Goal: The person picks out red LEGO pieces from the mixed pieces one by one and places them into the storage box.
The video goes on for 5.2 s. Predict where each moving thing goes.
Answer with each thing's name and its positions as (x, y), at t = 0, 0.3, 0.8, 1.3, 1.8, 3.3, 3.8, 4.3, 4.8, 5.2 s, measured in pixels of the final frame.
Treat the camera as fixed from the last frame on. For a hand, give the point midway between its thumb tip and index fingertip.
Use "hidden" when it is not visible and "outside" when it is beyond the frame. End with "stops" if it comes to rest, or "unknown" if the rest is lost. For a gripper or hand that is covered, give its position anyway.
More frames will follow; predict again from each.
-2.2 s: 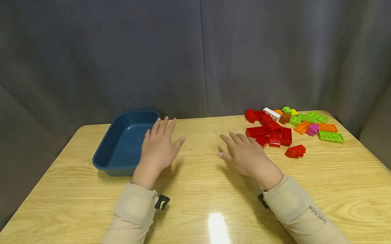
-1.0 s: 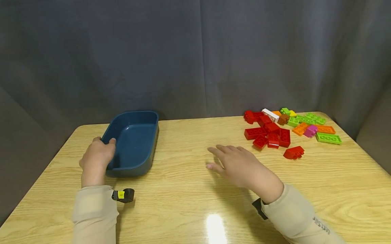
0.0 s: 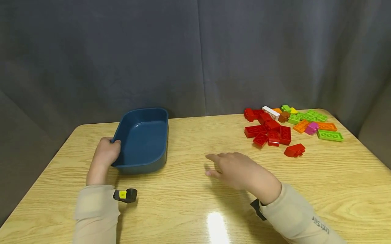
blue plastic storage box: (141, 140) (147, 138) (155, 136) (167, 135) (178, 135) (204, 136) stops
left hand: (124, 140) (126, 136) (135, 132) (148, 132) (158, 133) (180, 133) stops
right hand: (206, 163) (209, 161) (211, 160) (212, 159) (213, 158) (243, 143) (259, 142) (276, 143) (283, 145) (285, 149)

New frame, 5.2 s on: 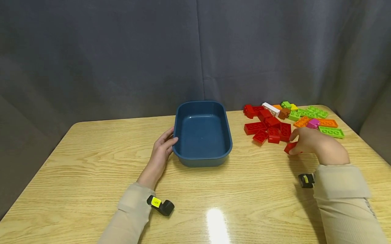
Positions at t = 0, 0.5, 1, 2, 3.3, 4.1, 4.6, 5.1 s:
red sloped LEGO brick: (291, 148) (291, 147) (284, 143) (253, 139) (214, 153) (218, 152) stops
right hand: (285, 146) (285, 148) (280, 146) (250, 142) (213, 147) (213, 142) (221, 131) (237, 123)

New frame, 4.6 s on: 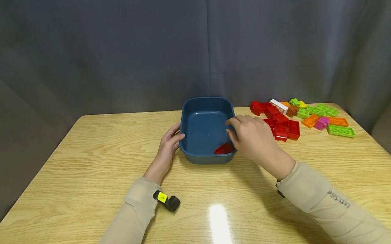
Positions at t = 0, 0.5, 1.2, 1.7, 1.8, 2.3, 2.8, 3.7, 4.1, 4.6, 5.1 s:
long red LEGO brick: (259, 125) (259, 125) (259, 125) (259, 125) (259, 125) (254, 125) (253, 121) (242, 111) (232, 118) (226, 125) (224, 127)
right hand: (227, 128) (243, 120) (250, 119) (251, 123) (252, 124) (255, 125) (252, 121) (239, 113) (229, 118) (223, 125) (222, 126)

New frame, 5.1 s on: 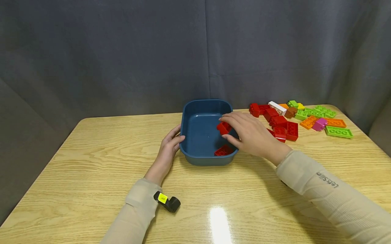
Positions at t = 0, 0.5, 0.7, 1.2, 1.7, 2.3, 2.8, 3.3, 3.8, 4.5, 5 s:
long red LEGO brick: (224, 128) (219, 139) stops
red LEGO brick: (271, 132) (271, 132) (271, 132) (271, 132) (271, 132) (271, 132) (265, 135) (265, 135) (261, 132) (253, 123) (247, 115)
right hand: (221, 128) (221, 128) (222, 128) (235, 122) (253, 127) (257, 134) (258, 136) (259, 135) (256, 133) (248, 125) (241, 117)

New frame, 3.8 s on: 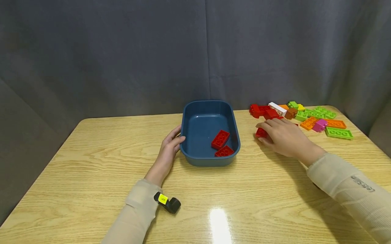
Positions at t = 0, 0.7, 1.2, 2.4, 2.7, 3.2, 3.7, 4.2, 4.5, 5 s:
red LEGO brick: (262, 133) (254, 124) (247, 115) (227, 128) (228, 133) (228, 137) (229, 140) stops
right hand: (256, 134) (248, 126) (242, 117) (222, 129) (224, 133) (224, 137) (227, 133) (240, 125) (251, 123) (260, 122)

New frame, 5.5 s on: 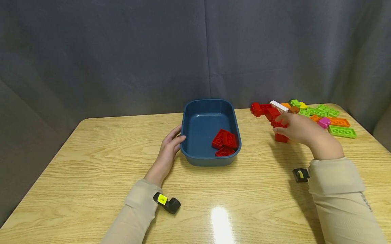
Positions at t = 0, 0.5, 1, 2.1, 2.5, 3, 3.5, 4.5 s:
red LEGO brick: (281, 136) (280, 133) (279, 133) (276, 135) (276, 135) (272, 133) (268, 128) (253, 123)
right hand: (271, 126) (274, 133) (270, 135) (270, 135) (270, 135) (265, 133) (261, 129) (249, 123)

